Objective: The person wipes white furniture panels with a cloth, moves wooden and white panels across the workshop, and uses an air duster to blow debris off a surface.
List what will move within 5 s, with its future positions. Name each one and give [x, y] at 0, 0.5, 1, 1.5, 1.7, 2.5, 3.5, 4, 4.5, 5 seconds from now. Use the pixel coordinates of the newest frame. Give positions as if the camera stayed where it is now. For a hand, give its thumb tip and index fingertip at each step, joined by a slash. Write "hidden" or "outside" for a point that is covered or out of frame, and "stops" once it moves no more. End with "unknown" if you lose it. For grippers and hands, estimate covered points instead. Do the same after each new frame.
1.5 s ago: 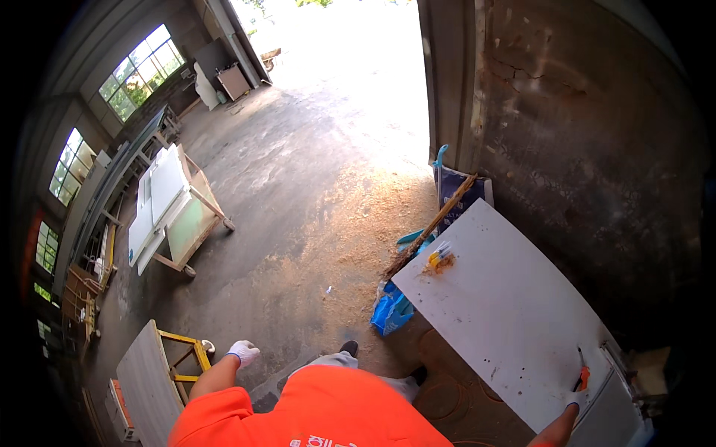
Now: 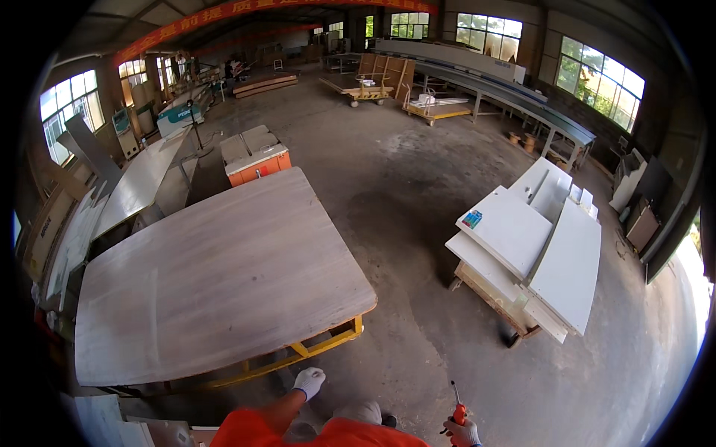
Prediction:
orange air duster gun: [459, 413] [418, 166] [432, 136] [413, 105] [414, 92] [426, 84] [435, 91] [429, 89] stops
left hand: [320, 375]/[320, 374] [312, 343]/[309, 343] [331, 225]/[329, 230] [341, 198]/[340, 201] [338, 170]/[337, 172] [373, 138]/[371, 141] [408, 105]/[407, 105] [430, 101]/[430, 101] [426, 104]/[423, 105] [420, 103]/[420, 104]
right hand: [454, 411]/[451, 404] [411, 227]/[413, 231] [419, 187]/[420, 191] [411, 147]/[413, 151] [414, 129]/[416, 132] [428, 103]/[428, 106] [434, 111]/[436, 113] [425, 107]/[426, 108] [422, 112]/[423, 113] [420, 111]/[420, 113]

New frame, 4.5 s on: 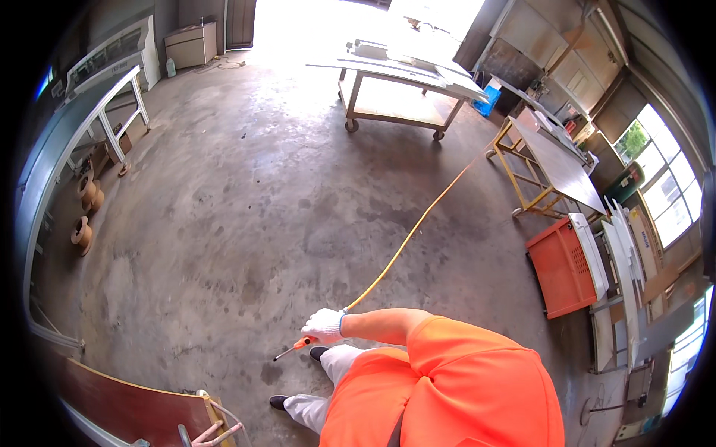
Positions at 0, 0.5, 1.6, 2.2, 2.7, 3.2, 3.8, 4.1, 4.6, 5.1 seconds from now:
orange air duster gun: [303, 342] [317, 346] [305, 313] [326, 271] [425, 269] [364, 248] [396, 239] [413, 222] [470, 173] [507, 170]
red flatbed cart with white panels: [134, 416] [181, 428] [268, 428] [334, 407] [361, 392] [359, 393] [357, 396] [359, 398] [340, 384] hidden
left hand: [191, 442]/outside [265, 415]/[259, 421] [435, 327]/[437, 333] [476, 286]/[478, 290] [489, 275]/[491, 278] [488, 277]/[489, 281] [486, 278]/[487, 283] [483, 279]/[482, 286] [482, 300]/[472, 313] [466, 222]/[461, 231]
right hand: [314, 340]/[314, 335] [326, 342]/[328, 337] [315, 313]/[312, 302] [336, 272]/[328, 260] [432, 266]/[421, 263] [375, 253]/[369, 245] [405, 242]/[397, 235] [422, 223]/[415, 217] [475, 175]/[473, 174] [508, 170]/[507, 175]

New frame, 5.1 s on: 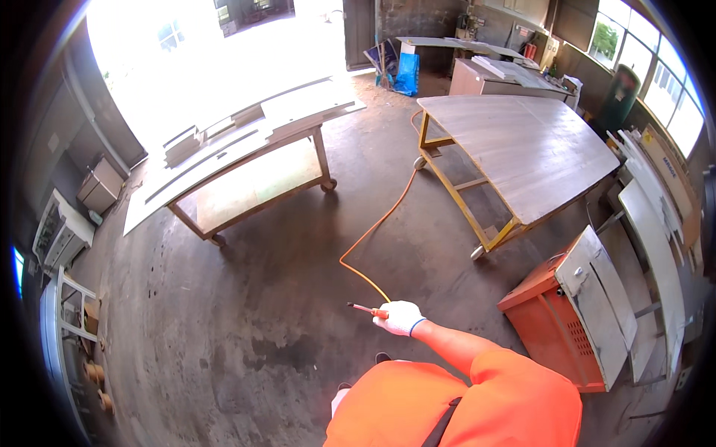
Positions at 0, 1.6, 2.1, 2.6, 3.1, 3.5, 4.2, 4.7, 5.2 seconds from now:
orange air duster gun: [378, 313] hidden hidden hidden hidden hidden [557, 166] stops
left hand: [313, 422]/[314, 425] [415, 359]/[417, 360] outside outside outside outside outside [323, 395]/[330, 404] [327, 249]/[333, 268]
right hand: [376, 320]/[384, 320] [316, 244]/[320, 239] [285, 370]/[285, 364] outside outside outside [413, 427]/[419, 423] [348, 413]/[347, 406] [341, 285]/[336, 274]

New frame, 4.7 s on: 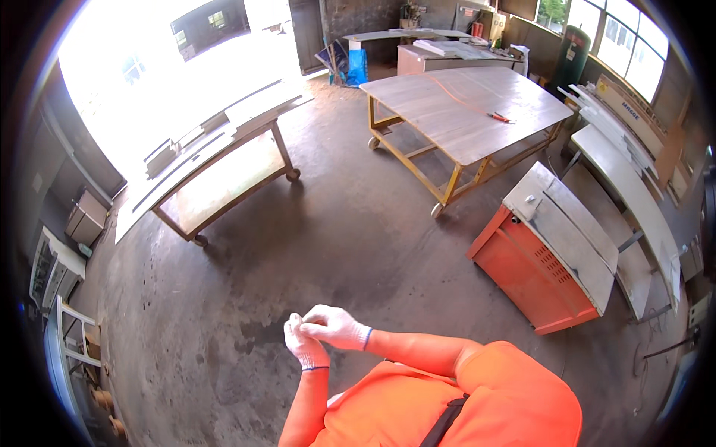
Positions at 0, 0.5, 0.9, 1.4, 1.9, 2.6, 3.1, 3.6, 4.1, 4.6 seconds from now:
left hand: [288, 321]/[296, 331] [283, 197]/[288, 211] [293, 122]/[297, 137] [340, 84]/[345, 87] [319, 79]/[322, 85] [349, 64]/[351, 67] [355, 63]/[359, 65] [376, 71]/[380, 76] [368, 74]/[370, 79] [313, 25]/[317, 26]
right hand: [307, 326]/[308, 325] [290, 210]/[289, 209] [308, 138]/[303, 138] [343, 87]/[343, 93] [327, 79]/[326, 81] [355, 66]/[350, 74] [357, 63]/[358, 72] [382, 72]/[384, 81] [377, 73]/[379, 77] [417, 104]/[422, 110]

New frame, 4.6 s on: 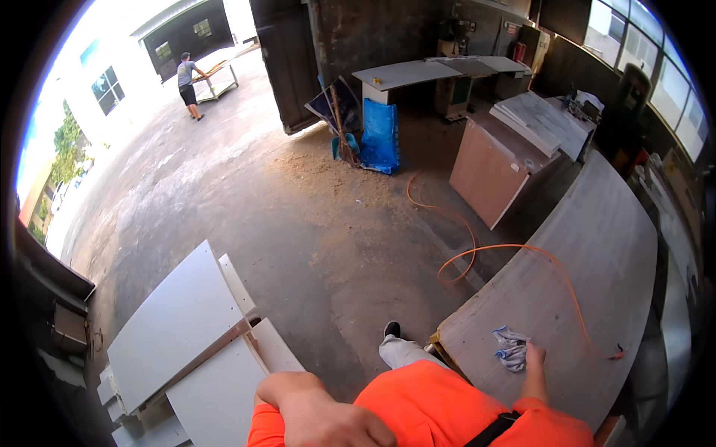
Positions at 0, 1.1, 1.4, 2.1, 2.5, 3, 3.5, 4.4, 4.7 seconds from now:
blue plastic bottle: hidden [561, 99] [561, 99] [561, 99] [561, 99] [561, 99] [561, 99] [563, 109] [541, 93]
beige cloth rag: hidden hidden [569, 110] [569, 110] [569, 110] [569, 110] [569, 110] [522, 85] [517, 77]
blue bottle cap: hidden hidden hidden [565, 93] [565, 93] [565, 93] [565, 93] [565, 103] [543, 86]
left hand: outside [384, 55]/[391, 55] [426, 54]/[428, 53] [458, 34]/[461, 32] [478, 36]/[480, 38] [495, 66]/[496, 67] [530, 75]/[531, 76] [559, 110]/[566, 113] [537, 93]/[542, 96]
right hand: [527, 338]/[530, 345] [461, 193]/[464, 197] [463, 158]/[463, 163] [468, 87]/[470, 91] [490, 92]/[492, 97] [512, 84]/[513, 88] [557, 113]/[562, 116] [516, 90]/[514, 91] [513, 82]/[512, 84]

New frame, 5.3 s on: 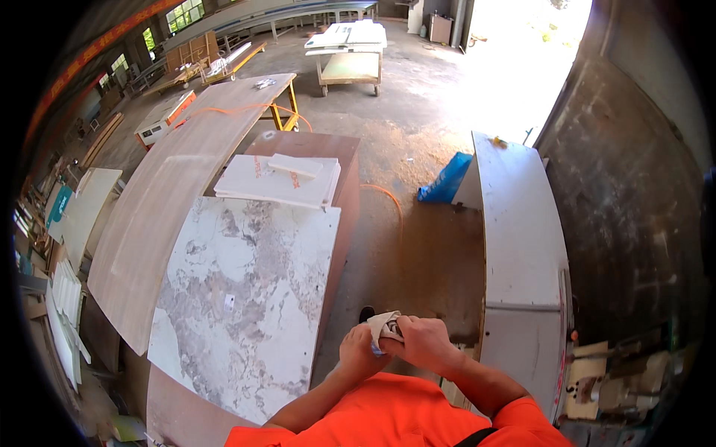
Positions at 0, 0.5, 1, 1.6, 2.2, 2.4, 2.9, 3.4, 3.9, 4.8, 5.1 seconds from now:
blue plastic bottle: [377, 346] [408, 179] [370, 107] [348, 69] [312, 66] [302, 67] [280, 58] [280, 45] [297, 34] [328, 36] [329, 38]
beige cloth rag: [385, 327] [415, 142] [393, 76] [348, 46] [303, 59] [286, 70] [272, 42] [280, 35] [303, 24] [324, 36] [328, 37]
blue bottle cap: hidden hidden hidden hidden [312, 77] [303, 78] [274, 80] stops
left hand: [388, 348]/[379, 331] [413, 192]/[411, 175] [393, 116]/[391, 109] [352, 73]/[347, 69] [319, 67]/[309, 69] [309, 67]/[300, 70] [284, 58]/[278, 60] [282, 46]/[278, 44] [287, 37]/[287, 35] [328, 37]/[330, 36] [329, 39]/[332, 37]
right hand: [386, 340]/[404, 331] [415, 174]/[428, 168] [401, 97]/[399, 93] [354, 61]/[353, 59] [308, 68]/[303, 69] [291, 79]/[286, 79] [277, 50]/[275, 52] [282, 43]/[283, 44] [307, 31]/[307, 33] [318, 43]/[326, 43] [324, 44]/[330, 44]

